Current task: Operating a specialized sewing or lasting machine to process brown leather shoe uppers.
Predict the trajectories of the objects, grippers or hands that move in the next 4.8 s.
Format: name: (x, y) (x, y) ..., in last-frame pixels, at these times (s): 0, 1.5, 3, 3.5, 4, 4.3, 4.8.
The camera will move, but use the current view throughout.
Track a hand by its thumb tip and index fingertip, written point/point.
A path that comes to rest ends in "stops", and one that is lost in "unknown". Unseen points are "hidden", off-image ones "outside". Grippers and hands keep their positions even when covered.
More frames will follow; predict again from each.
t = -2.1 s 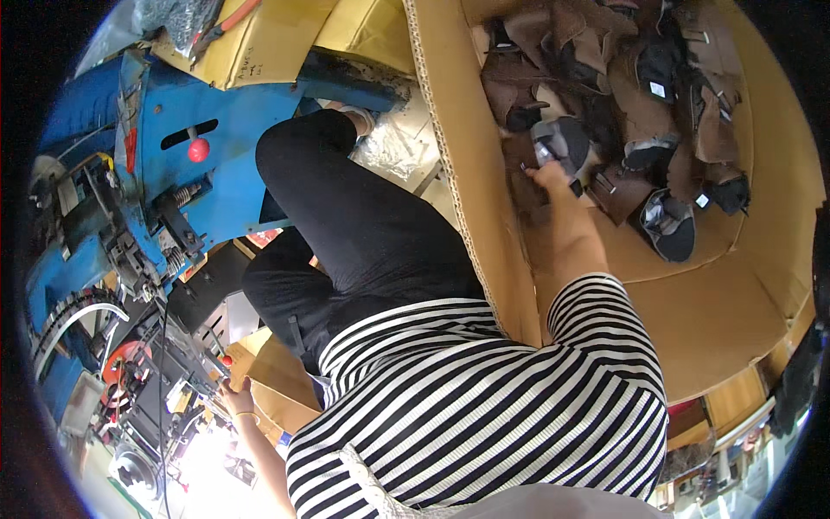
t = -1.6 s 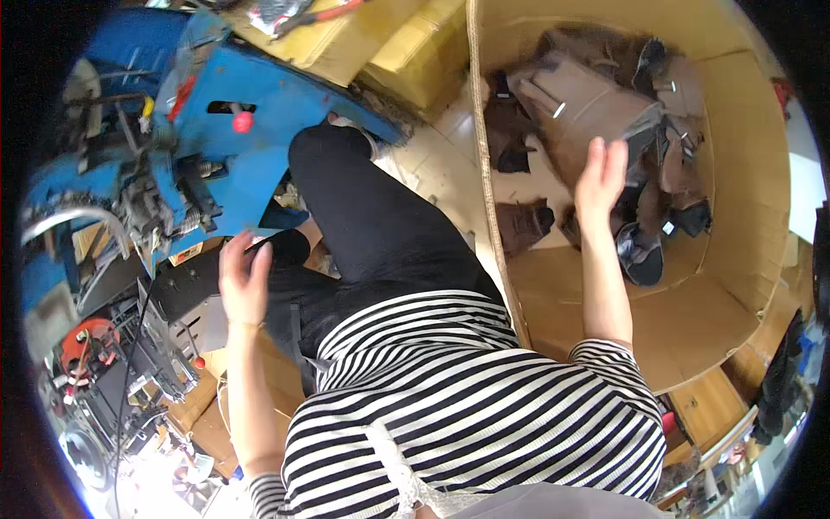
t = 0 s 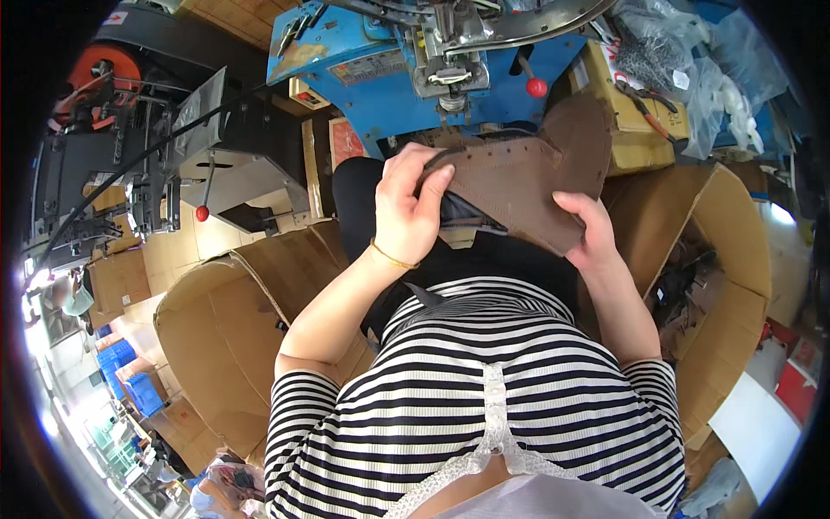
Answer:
brown leather shoe upper: (519, 182) (489, 129) (484, 125) (468, 119) (471, 123) (470, 126) (461, 121)
left hand: (451, 176)/(450, 161) (431, 60)/(422, 59) (431, 59)/(420, 68) (424, 61)/(416, 58) (425, 64)/(414, 65) (426, 81)/(420, 81) (428, 68)/(421, 67)
right hand: (566, 196)/(544, 176) (560, 107)/(537, 102) (556, 93)/(539, 92) (535, 88)/(519, 86) (532, 90)/(515, 89) (533, 106)/(518, 104) (505, 89)/(496, 91)

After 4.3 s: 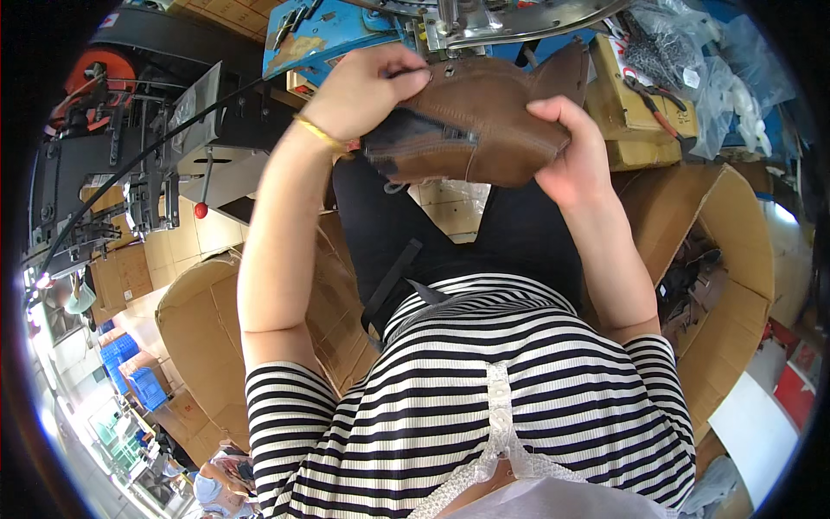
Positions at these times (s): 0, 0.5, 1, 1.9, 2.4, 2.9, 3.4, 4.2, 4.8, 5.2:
brown leather shoe upper: (473, 122) (464, 117) (459, 117) (447, 117) (448, 129) (426, 115) (423, 117) (427, 294) (403, 236) (425, 258)
left hand: (427, 75)/(420, 74) (430, 61)/(422, 60) (433, 61)/(421, 68) (433, 50)/(411, 39) (438, 69)/(427, 71) (430, 50)/(424, 56) (430, 50)/(424, 57) (424, 269)/(425, 264) (466, 285)/(470, 266) (451, 267)/(453, 248)
right hand: (541, 104)/(525, 100) (512, 84)/(502, 86) (518, 89)/(504, 90) (491, 80)/(482, 75) (483, 108)/(474, 102) (461, 71)/(445, 74) (464, 77)/(457, 85) (423, 266)/(399, 241) (490, 249)/(484, 255) (500, 280)/(475, 251)

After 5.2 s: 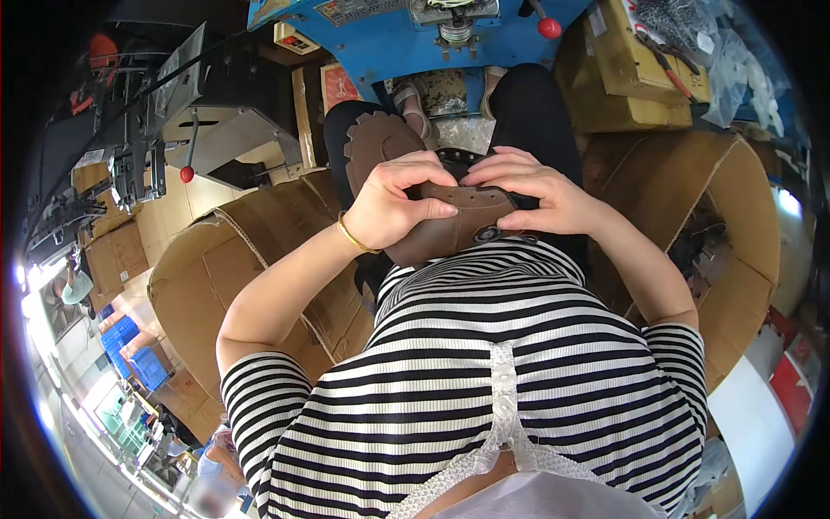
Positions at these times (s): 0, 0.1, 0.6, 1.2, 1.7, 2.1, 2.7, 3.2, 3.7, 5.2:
brown leather shoe upper: (421, 201) (423, 206) (428, 220) (446, 200) (478, 49) (482, 45) (477, 47) (474, 49) (470, 48) (451, 55)
left hand: (451, 212)/(453, 190) (454, 220)/(458, 195) (463, 204)/(460, 195) (464, 175)/(454, 134) (396, 22)/outside outside (410, 3)/outside (393, 23)/outside (394, 27)/(410, 0) (438, 11)/(428, 7)
right hand: (506, 228)/(478, 194) (504, 234)/(479, 200) (499, 222)/(475, 194) (507, 195)/(496, 169) (547, 47)/(522, 17) (543, 48)/(516, 21) (540, 56)/(514, 30) (530, 40)/(508, 21) (533, 34)/(514, 17) (518, 29)/(513, 12)

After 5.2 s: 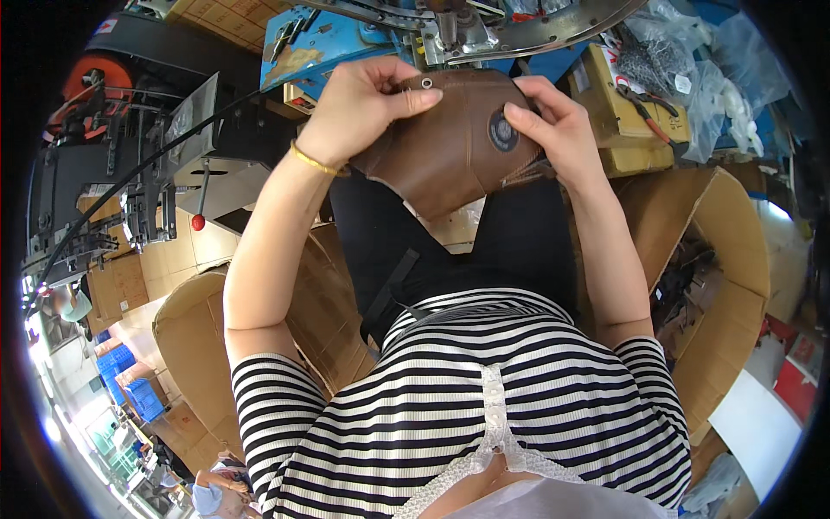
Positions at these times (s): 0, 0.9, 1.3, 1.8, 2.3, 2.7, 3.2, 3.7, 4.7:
brown leather shoe upper: (447, 140) (441, 134) (437, 138) (433, 143) (414, 169) (415, 230) (432, 253) (421, 245) (430, 143)
left hand: (436, 100)/(426, 93) (432, 81)/(408, 66) (421, 74)/(411, 77) (426, 73)/(420, 81) (422, 125)/(419, 119) (438, 198)/(446, 179) (461, 234)/(466, 219) (439, 222)/(445, 207) (427, 70)/(427, 66)
right hand: (505, 113)/(501, 93) (499, 96)/(494, 81) (472, 97)/(485, 80) (475, 93)/(481, 91) (468, 173)/(477, 111) (493, 201)/(492, 139) (561, 39)/(553, 23) (530, 56)/(528, 36) (490, 100)/(489, 100)

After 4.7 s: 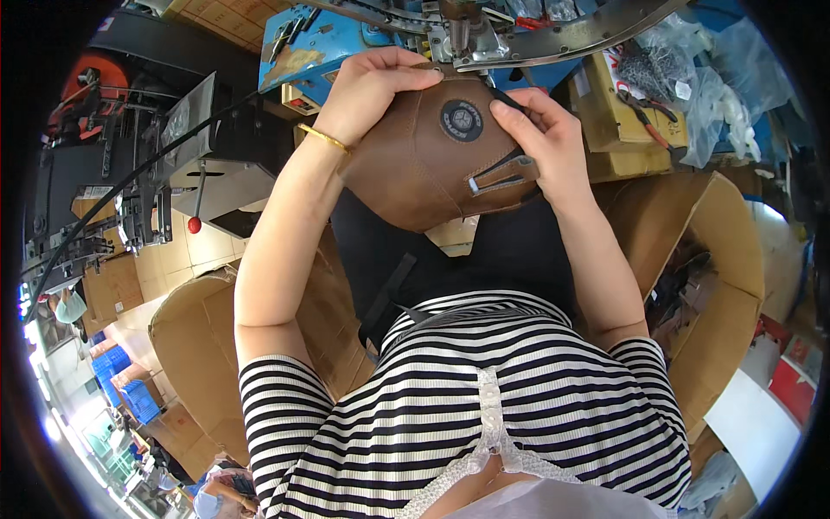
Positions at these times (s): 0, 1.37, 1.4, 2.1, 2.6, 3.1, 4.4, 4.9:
brown leather shoe upper: (434, 149) (385, 218) (381, 223) (379, 232) (214, 341) hidden hidden hidden
brown leather shoe upper: hidden hidden hidden hidden hidden (558, 318) (719, 314) (533, 310)
left hand: (433, 75)/(432, 71) (354, 263)/(358, 256) (352, 268)/(358, 259) (346, 272)/(353, 254) (224, 357)/(232, 343) (404, 238)/(402, 213) (613, 303)/(632, 301) (520, 326)/(522, 306)
right hand: (496, 108)/(494, 107) (377, 297)/(373, 287) (378, 300)/(374, 291) (373, 323)/(371, 317) (652, 246)/(679, 238) (582, 332)/(582, 332) (711, 330)/(711, 323) (568, 263)/(568, 265)

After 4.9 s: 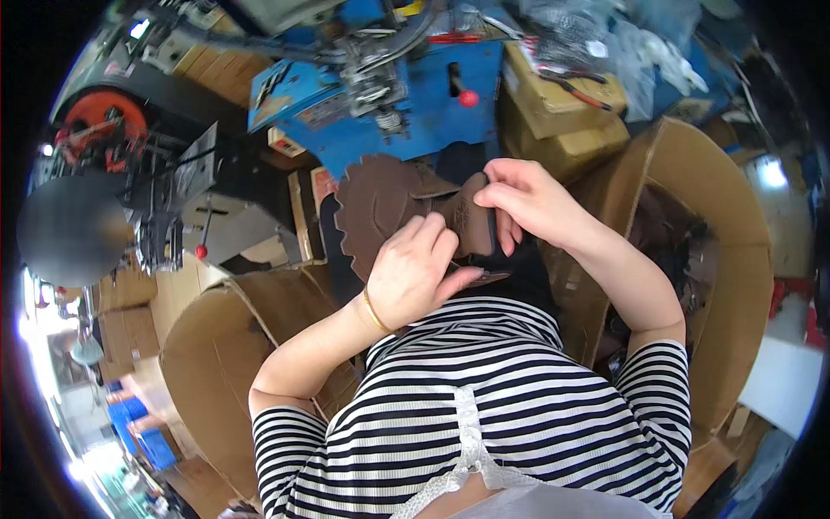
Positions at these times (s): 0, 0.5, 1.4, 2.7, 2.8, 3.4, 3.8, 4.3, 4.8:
brown leather shoe upper: (421, 214) (362, 242) (361, 236) (386, 112) (386, 115) (382, 115) (376, 117) (376, 119) (359, 147)
left hand: (464, 280)/(453, 251) (407, 281)/(406, 266) (398, 227)/(392, 217) (334, 96)/(336, 82) (337, 97)/(341, 83) (343, 100)/(346, 91) (337, 106)/(336, 99) (335, 109)/(337, 100) (357, 158)/(355, 144)
right hand: (482, 196)/(486, 202) (415, 242)/(409, 239) (429, 238)/(418, 216) (454, 94)/(440, 103) (452, 103)/(438, 110) (446, 105)/(429, 102) (434, 95)/(421, 96) (433, 95)/(420, 96) (419, 137)/(412, 127)

